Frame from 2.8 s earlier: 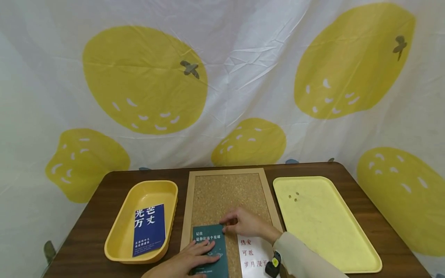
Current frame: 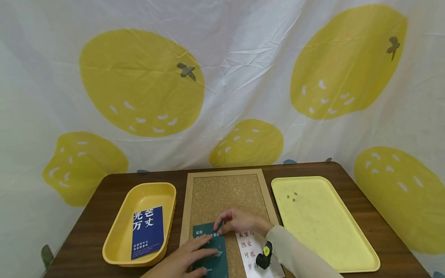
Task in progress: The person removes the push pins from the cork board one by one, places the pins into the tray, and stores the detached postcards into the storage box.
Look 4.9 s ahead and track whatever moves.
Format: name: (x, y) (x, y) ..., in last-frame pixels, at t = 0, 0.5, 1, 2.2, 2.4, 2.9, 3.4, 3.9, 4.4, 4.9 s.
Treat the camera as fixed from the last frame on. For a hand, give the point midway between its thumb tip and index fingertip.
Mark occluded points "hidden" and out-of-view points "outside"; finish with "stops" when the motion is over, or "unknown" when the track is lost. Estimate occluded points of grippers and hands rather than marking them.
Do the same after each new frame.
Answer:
left hand: (216, 253) (204, 238) (188, 226) (143, 213) (140, 213) (135, 212) (134, 213) (134, 218) stops

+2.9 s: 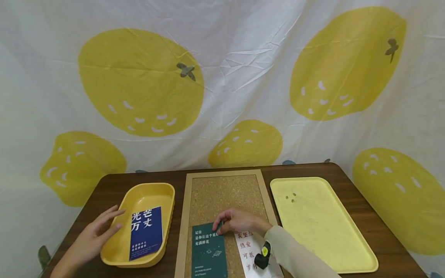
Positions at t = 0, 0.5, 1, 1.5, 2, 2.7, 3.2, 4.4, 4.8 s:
dark green postcard: (209, 251) (209, 251) (208, 251) (208, 251) (208, 249) (208, 247) (208, 243) (193, 221) (185, 215)
right hand: (219, 226) (219, 226) (219, 226) (219, 226) (218, 225) (217, 222) (217, 217) (206, 198) (199, 194)

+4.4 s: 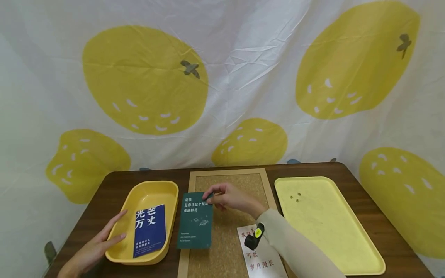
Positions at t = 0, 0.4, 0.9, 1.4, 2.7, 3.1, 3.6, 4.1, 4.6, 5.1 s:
dark green postcard: (196, 220) (188, 213) (180, 209) (173, 208) (157, 219) (154, 221) (151, 226) (149, 229) stops
right hand: (209, 197) (203, 192) (196, 190) (190, 190) (173, 199) (169, 202) (166, 207) stops

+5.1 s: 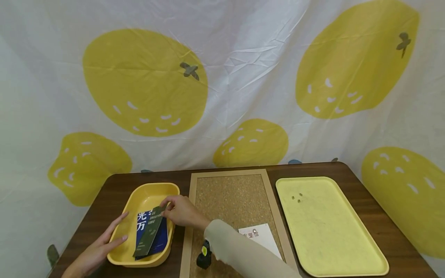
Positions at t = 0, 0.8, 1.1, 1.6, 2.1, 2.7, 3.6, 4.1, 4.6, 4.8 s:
right hand: (168, 208) (167, 208) (167, 208) (169, 207) (178, 203) (193, 203) (213, 205) (225, 207) (237, 209) (241, 210)

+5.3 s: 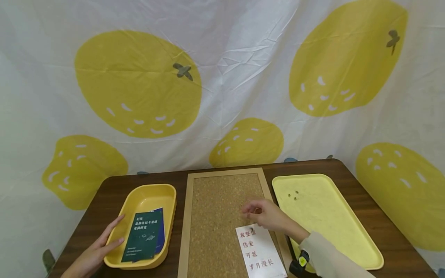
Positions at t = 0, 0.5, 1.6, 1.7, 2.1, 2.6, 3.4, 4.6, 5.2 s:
left hand: (135, 222) (135, 222) (135, 222) (135, 222) (135, 221) (136, 220) (136, 218) (182, 219) (220, 246)
right hand: (245, 211) (251, 214) (252, 225) stops

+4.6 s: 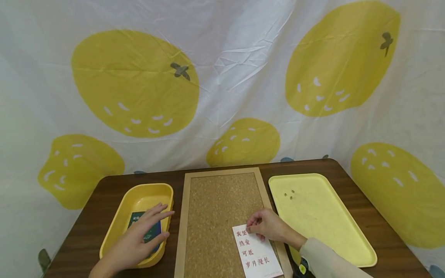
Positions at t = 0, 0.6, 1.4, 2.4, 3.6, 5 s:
small metal push pin: (248, 228) (247, 228) (247, 228) (247, 228) (248, 226) (263, 215)
left hand: (178, 218) (216, 244) (244, 265) unknown
right hand: (249, 225) (249, 225) (249, 225) (249, 225) (249, 223) (263, 213)

